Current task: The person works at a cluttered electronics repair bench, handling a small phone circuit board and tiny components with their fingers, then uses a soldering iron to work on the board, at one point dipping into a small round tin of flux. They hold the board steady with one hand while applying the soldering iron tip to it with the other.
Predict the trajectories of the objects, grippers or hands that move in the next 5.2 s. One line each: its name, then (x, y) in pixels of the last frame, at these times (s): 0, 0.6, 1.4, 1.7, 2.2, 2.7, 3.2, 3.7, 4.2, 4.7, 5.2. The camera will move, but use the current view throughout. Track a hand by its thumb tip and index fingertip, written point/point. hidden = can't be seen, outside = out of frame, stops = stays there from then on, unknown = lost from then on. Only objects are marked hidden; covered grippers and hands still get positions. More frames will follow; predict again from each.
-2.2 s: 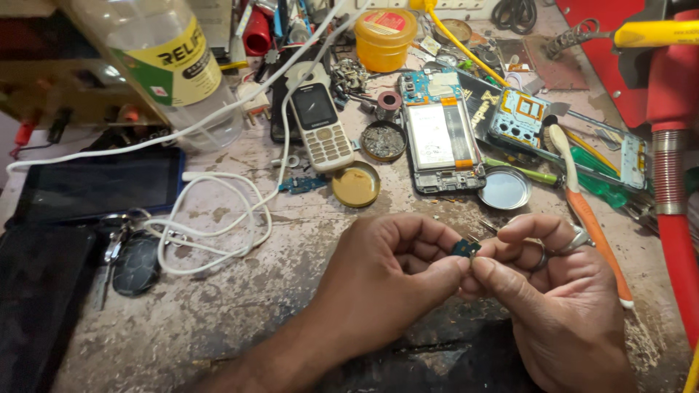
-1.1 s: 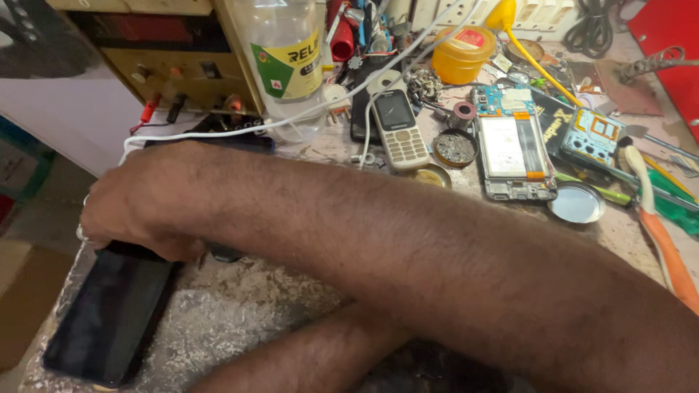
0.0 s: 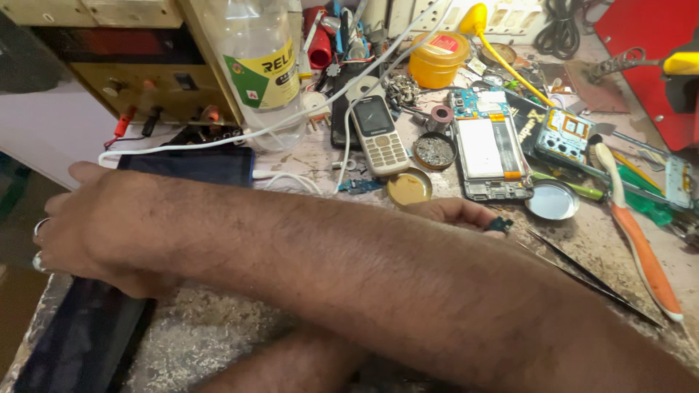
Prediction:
small blue-green circuit board: (499, 225) (481, 209) (489, 225) (502, 236) (501, 262) (499, 266) (498, 269) (498, 265) (501, 265) (500, 266) (425, 235)
yellow soldering iron: (683, 63) (683, 63) outside outside (612, 266) (602, 259) (602, 259) (607, 263) (613, 267) (613, 266) (671, 248)
left hand: (506, 248)/(504, 236) (477, 221)/(476, 213) (483, 243)/(482, 225) (496, 249)/(497, 232) (496, 277)/(498, 262) (489, 276)/(495, 260) (487, 279)/(494, 265) (495, 284)/(494, 269) (497, 284)/(493, 268) (497, 284)/(493, 269) (422, 241)/(423, 224)
right hand: (177, 286)/(103, 274) (620, 130)/(644, 90) outside/(697, 52) (693, 265)/outside (530, 279)/(573, 246) (523, 276)/(565, 239) (521, 278)/(565, 240) (523, 281)/(572, 240) (524, 277)/(576, 242) (524, 280)/(576, 245) (627, 247)/(643, 206)

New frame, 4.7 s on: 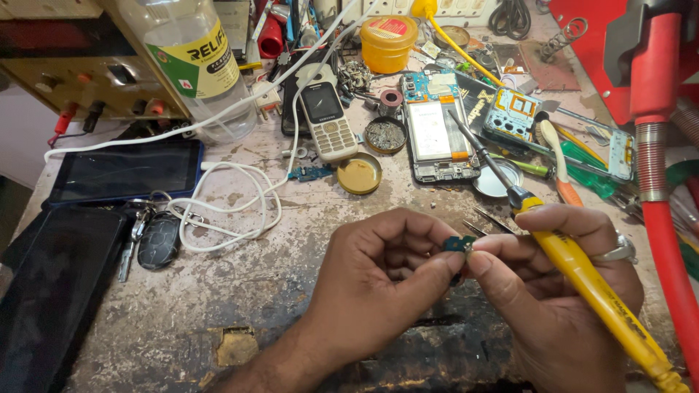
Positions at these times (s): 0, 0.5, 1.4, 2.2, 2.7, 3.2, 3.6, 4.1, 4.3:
small blue-green circuit board: (458, 247) (383, 219) (347, 182) (349, 187) (346, 185) (344, 176) (346, 173) (351, 177) (351, 178)
yellow soldering iron: (554, 239) (605, 217) (577, 87) outside (640, 35) stops
metal tweezers: (489, 221) (489, 221) (489, 221) (489, 221) (489, 221) (512, 202) (413, 170) (410, 175) (419, 172)
left hand: (453, 264)/(450, 249) (379, 225)/(381, 209) (343, 184)/(344, 168) (344, 191)/(345, 173) (341, 190)/(340, 172) (338, 179)/(339, 167) (342, 173)/(340, 164) (348, 176)/(346, 167) (346, 177)/(346, 168)
right hand: (482, 259)/(529, 222) (574, 220)/(590, 180) (534, 94)/(552, 83) outside/(685, 3) (585, 113)/(602, 100) (508, 218)/(505, 191) (420, 177)/(420, 168) (407, 181)/(409, 174) (415, 178)/(414, 169)

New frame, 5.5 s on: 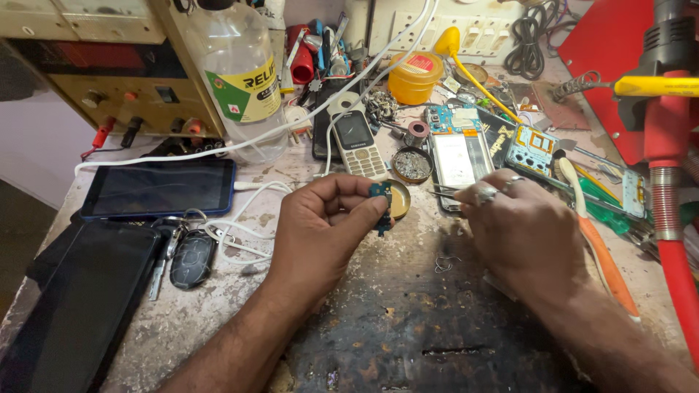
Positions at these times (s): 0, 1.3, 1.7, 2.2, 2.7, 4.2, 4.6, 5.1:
small blue-green circuit board: (382, 202) (373, 197) (365, 192) (364, 188) (353, 169) (357, 181) (388, 214) (399, 220)
yellow soldering iron: (650, 86) (650, 86) (650, 86) (650, 86) (650, 86) (650, 86) (650, 86) (636, 71)
metal tweezers: (457, 195) (513, 247) (505, 276) stops
round tin lid with yellow label: (522, 209) (522, 209) (522, 209) (467, 184) (392, 202) (350, 229) stops
small round flux tin: (396, 200) (396, 200) (396, 200) (396, 200) (391, 208) (350, 233) stops
left hand: (382, 203)/(380, 195) (373, 196)/(370, 184) (364, 194)/(362, 182) (363, 188)/(361, 176) (353, 167)/(349, 158) (354, 184)/(354, 172) (389, 221)/(386, 206) (396, 228)/(395, 214)
right hand: (468, 197)/(467, 199) (491, 255)/(497, 228) (508, 236)/(532, 191) (453, 207)/(474, 170) (372, 222)/(407, 198) (478, 281)/(477, 235) (547, 231)/(575, 205) (603, 76)/(625, 61)

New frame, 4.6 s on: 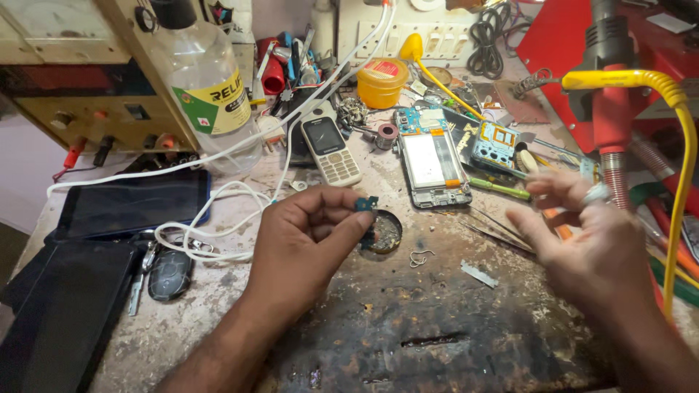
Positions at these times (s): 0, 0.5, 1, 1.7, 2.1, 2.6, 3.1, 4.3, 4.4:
small blue-green circuit board: (367, 215) (378, 221) (376, 225) (416, 272) (423, 278) (426, 287) hidden (410, 324) (409, 325)
yellow soldering iron: (598, 80) (587, 66) (572, 208) (524, 248) (503, 259) (501, 264) (575, 234) (616, 251) (624, 265)
left hand: (368, 222)/(364, 208) (375, 228)/(373, 215) (374, 238)/(374, 216) (414, 282)/(411, 264) (421, 297)/(421, 274) (420, 308)/(421, 289) (383, 305)/(386, 289) (390, 335)/(398, 324) (391, 339)/(399, 324)
right hand: (520, 221)/(544, 194) (560, 72)/(579, 57) (586, 199)/(573, 204) (471, 283)/(508, 245) (454, 292)/(486, 253) (457, 302)/(484, 258) (573, 249)/(567, 219) (609, 235)/(601, 228) (614, 247)/(609, 237)

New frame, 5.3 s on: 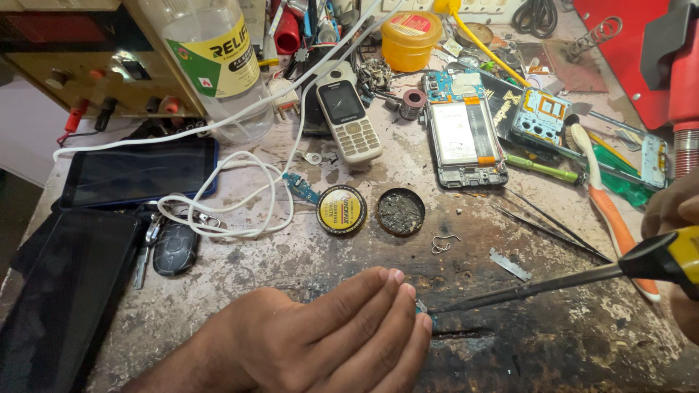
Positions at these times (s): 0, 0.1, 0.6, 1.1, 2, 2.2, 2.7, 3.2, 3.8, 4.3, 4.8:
small blue-green circuit board: (425, 312) (425, 312) (419, 306) (418, 304) (467, 259) (457, 233) (445, 241) (441, 239) (458, 258) (470, 277) (453, 260)
yellow soldering iron: (666, 257) (664, 257) (669, 251) (661, 249) outside outside (675, 226) (647, 240) (590, 270) (562, 272) (581, 272)
left hand: (402, 333)/(409, 312) (405, 332)/(412, 311) (403, 336)/(410, 312) (403, 331)/(407, 310) (449, 266)/(458, 247) (446, 249)/(445, 231) (440, 248)/(438, 234) (433, 249)/(440, 225) (446, 264)/(455, 216) (447, 258)/(459, 230) (435, 255)/(443, 236)
right hand: (669, 256)/(631, 222) (663, 247)/(617, 257) (649, 247)/(630, 201) (665, 215)/(659, 195) outside/(680, 188) outside/(690, 233) outside/(680, 260) unknown

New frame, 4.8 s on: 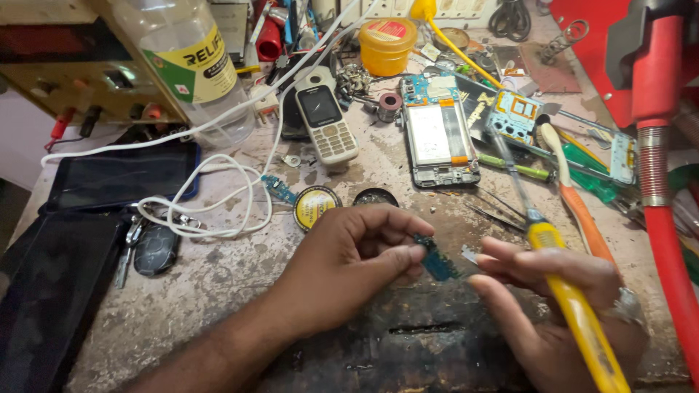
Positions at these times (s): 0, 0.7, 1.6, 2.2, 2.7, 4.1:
small blue-green circuit board: (435, 259) (400, 284) (361, 294) (368, 287) (378, 294) (383, 295)
yellow soldering iron: (557, 267) (620, 286) (630, 284) (612, 241) (567, 197) (580, 254)
left hand: (417, 254)/(425, 235) (415, 308)/(382, 255) (381, 321)/(348, 262) (377, 319)/(353, 263) (385, 320)/(375, 270) (388, 316)/(380, 279)
right hand: (483, 279)/(523, 246) (596, 294)/(616, 269) (613, 304)/(626, 273) (621, 260)/(607, 239) (581, 187)/(564, 197) (542, 237)/(575, 267)

